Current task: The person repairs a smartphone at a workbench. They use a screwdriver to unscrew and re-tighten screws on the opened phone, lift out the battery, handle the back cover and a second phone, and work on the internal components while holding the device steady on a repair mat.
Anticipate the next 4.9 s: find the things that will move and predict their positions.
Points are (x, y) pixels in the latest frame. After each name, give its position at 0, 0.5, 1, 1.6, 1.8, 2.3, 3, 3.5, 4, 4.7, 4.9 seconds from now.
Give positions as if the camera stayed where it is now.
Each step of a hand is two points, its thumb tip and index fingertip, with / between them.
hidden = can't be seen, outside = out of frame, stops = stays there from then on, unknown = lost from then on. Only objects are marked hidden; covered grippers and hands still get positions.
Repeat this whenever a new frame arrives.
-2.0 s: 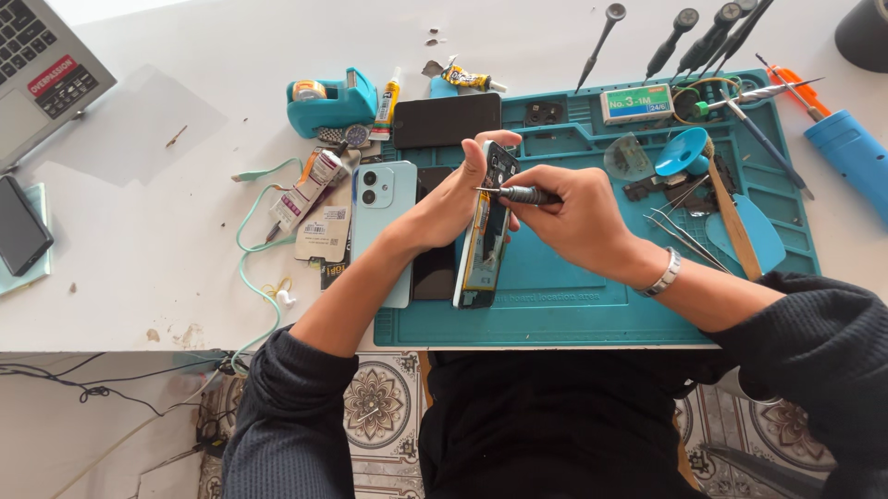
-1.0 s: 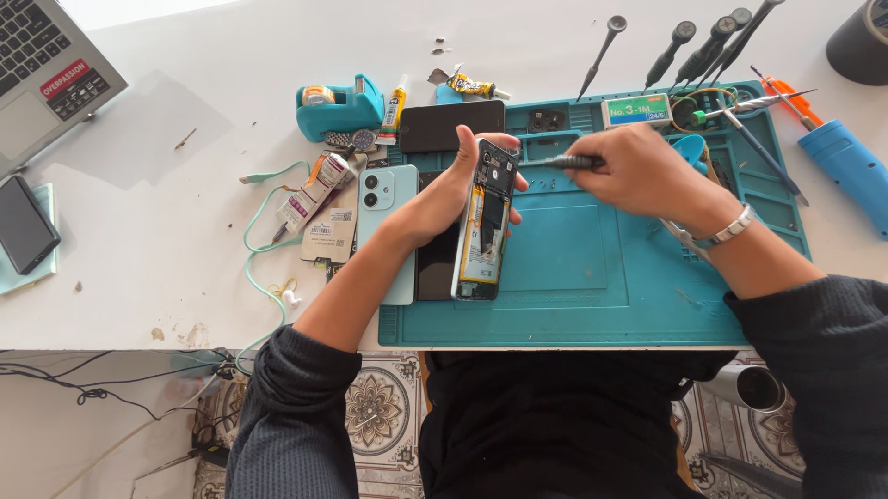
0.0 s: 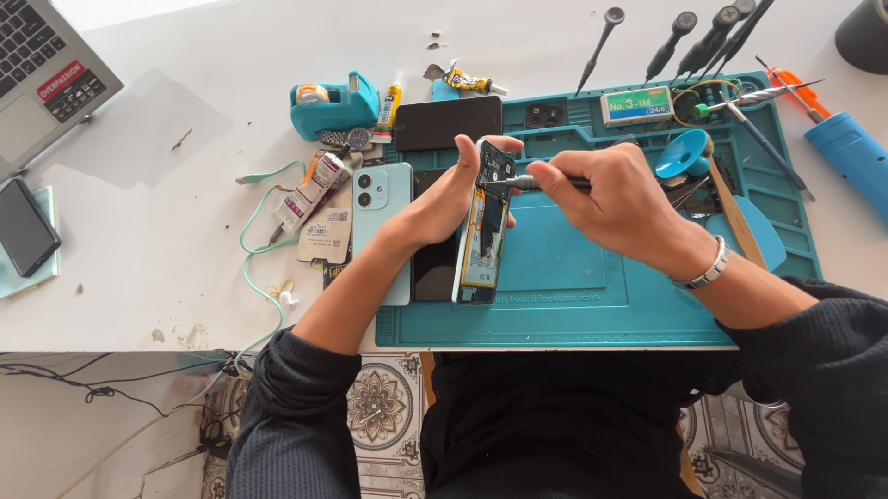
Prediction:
dark precision screwdriver: (538, 183) (543, 177) (547, 176) (594, 168) (592, 173) (593, 171) (594, 167) (593, 164) (591, 161) hidden hidden
right hand: (538, 174)/(546, 186) (540, 193)/(560, 130) (541, 191)/(559, 131) (595, 180)/(598, 162) (599, 187)/(577, 151) (584, 190)/(554, 160) (599, 170)/(576, 158) (601, 175)/(566, 163) (596, 167)/(585, 152) (566, 171)/(575, 162) (573, 171)/(567, 155)

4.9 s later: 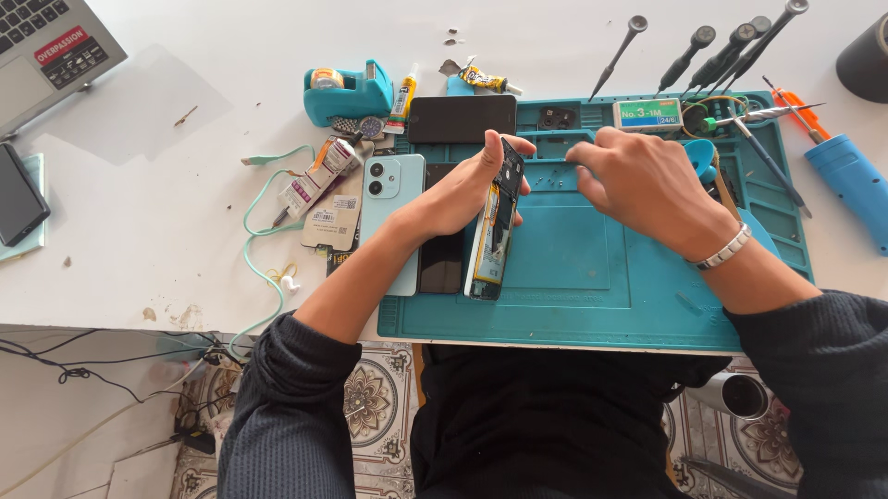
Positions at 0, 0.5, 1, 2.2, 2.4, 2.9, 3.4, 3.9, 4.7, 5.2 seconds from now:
left hand: (487, 136)/(532, 154) (488, 135)/(533, 154) (487, 136)/(533, 155) (490, 135)/(535, 154) (489, 135)/(535, 155) (474, 123)/(538, 156) (462, 113)/(541, 153) stops
right hand: (582, 174)/(576, 158) (578, 168)/(588, 169) (573, 187)/(577, 185) (558, 188)/(566, 179) (553, 184)/(562, 181) (585, 170)/(569, 131) (562, 184)/(561, 160) (569, 178)/(574, 170) (552, 175)/(567, 181) (573, 167)/(562, 136)

